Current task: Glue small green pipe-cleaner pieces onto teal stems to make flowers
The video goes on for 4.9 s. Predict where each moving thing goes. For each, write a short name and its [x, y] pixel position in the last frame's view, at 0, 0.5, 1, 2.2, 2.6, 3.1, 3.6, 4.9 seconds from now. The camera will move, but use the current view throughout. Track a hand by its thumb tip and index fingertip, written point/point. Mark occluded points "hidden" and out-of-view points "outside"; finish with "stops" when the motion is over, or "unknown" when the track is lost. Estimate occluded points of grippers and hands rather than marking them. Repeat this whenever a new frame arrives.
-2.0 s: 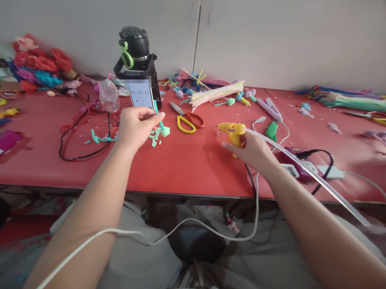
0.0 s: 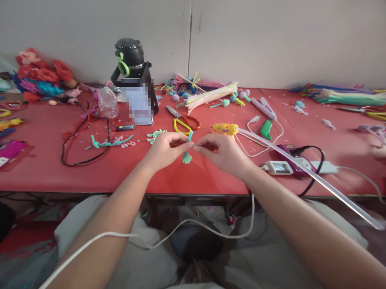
teal pipe-cleaner stem with green flower bud: [188, 149] [188, 151] [186, 144] [187, 141] stops
left hand: [200, 145]/[191, 149] [201, 147]/[189, 151] [198, 140]/[188, 143] [197, 136]/[188, 142] [193, 136]/[186, 140] [190, 135]/[184, 140] [198, 142]/[190, 141] [196, 142]/[190, 139]

